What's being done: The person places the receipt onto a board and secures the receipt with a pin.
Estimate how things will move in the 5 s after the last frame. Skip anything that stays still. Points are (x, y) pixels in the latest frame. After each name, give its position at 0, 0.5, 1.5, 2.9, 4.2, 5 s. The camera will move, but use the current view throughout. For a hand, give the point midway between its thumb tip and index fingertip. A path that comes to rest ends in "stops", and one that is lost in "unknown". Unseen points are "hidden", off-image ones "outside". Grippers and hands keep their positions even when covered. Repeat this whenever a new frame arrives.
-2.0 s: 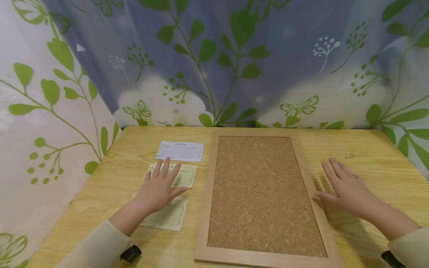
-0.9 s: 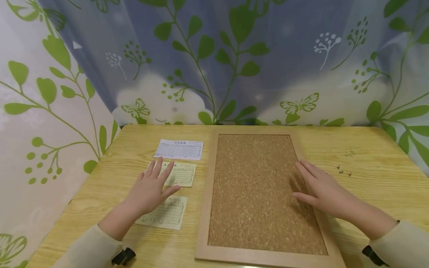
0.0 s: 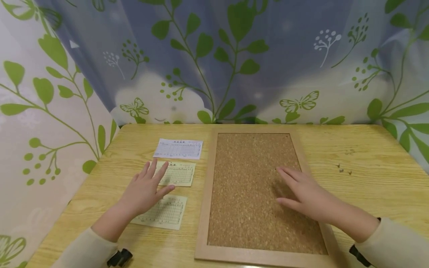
left hand: (174, 172) (170, 173) (163, 176) (156, 181) (153, 184) (150, 185)
right hand: (273, 180) (264, 183) (250, 190) (229, 198) (211, 205) (200, 208)

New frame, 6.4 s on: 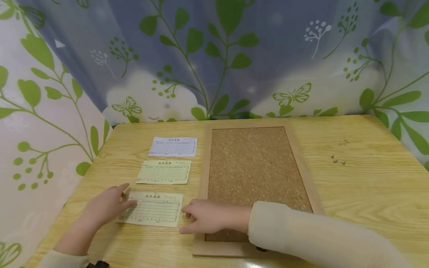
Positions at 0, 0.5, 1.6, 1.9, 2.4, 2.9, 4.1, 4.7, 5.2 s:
pale yellow paper receipt: (151, 209) (151, 209) (151, 210) (152, 209) (149, 202) (149, 200) (165, 200) (179, 197) (186, 197)
left hand: (138, 191) (136, 195) (132, 194) (134, 191) (131, 191) (130, 191) (140, 192) (153, 191) (161, 198)
right hand: (183, 216) (182, 217) (185, 216) (186, 215) (186, 213) (181, 210) (198, 193) (208, 191) (213, 190)

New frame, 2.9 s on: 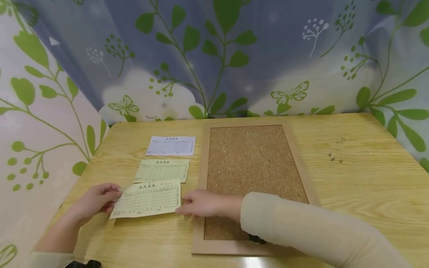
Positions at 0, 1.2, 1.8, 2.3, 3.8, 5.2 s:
pale yellow paper receipt: (147, 199) (164, 199) (178, 196) (185, 196) (215, 187) (236, 188)
left hand: (128, 191) (138, 192) (151, 190) (159, 197) (185, 188) (205, 186)
right hand: (180, 209) (196, 192) (206, 190) (212, 189) (243, 180) (260, 180)

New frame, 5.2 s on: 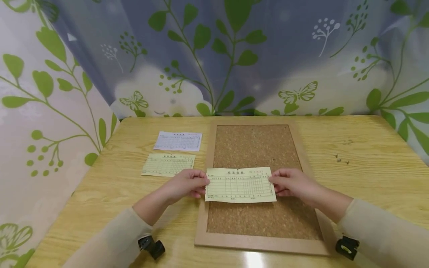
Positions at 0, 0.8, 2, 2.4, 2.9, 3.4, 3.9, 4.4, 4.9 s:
pale yellow paper receipt: (240, 185) (248, 183) (252, 177) (252, 174) (253, 169) (255, 165) (255, 163) (255, 159) (255, 157)
left hand: (210, 182) (217, 177) (221, 172) (222, 169) (223, 164) (225, 161) (226, 158) (227, 156) (227, 154)
right hand: (265, 178) (272, 177) (276, 172) (277, 169) (277, 166) (279, 160) (278, 157) (277, 154) (277, 151)

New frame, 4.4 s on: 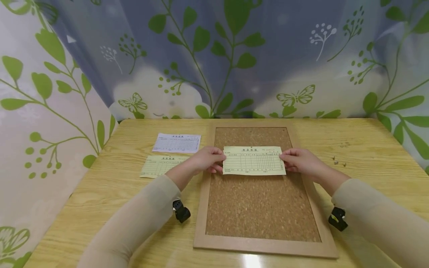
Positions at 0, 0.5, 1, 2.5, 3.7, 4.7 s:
pale yellow paper receipt: (253, 161) (253, 158) (253, 156) (253, 149) (254, 144) (254, 141)
left hand: (225, 158) (226, 156) (226, 152) (228, 151) (249, 161) (247, 158)
right hand: (276, 156) (276, 153) (275, 150) (275, 146) (275, 148) (275, 143)

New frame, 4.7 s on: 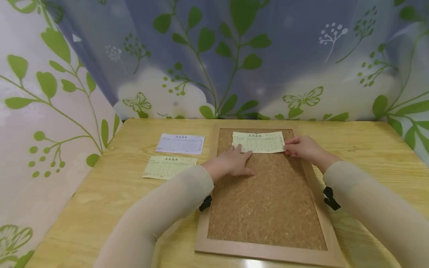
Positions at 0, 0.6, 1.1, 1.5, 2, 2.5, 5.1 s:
right hand: (280, 146) (280, 147) (285, 146) (296, 144) (304, 144) (318, 145) unknown

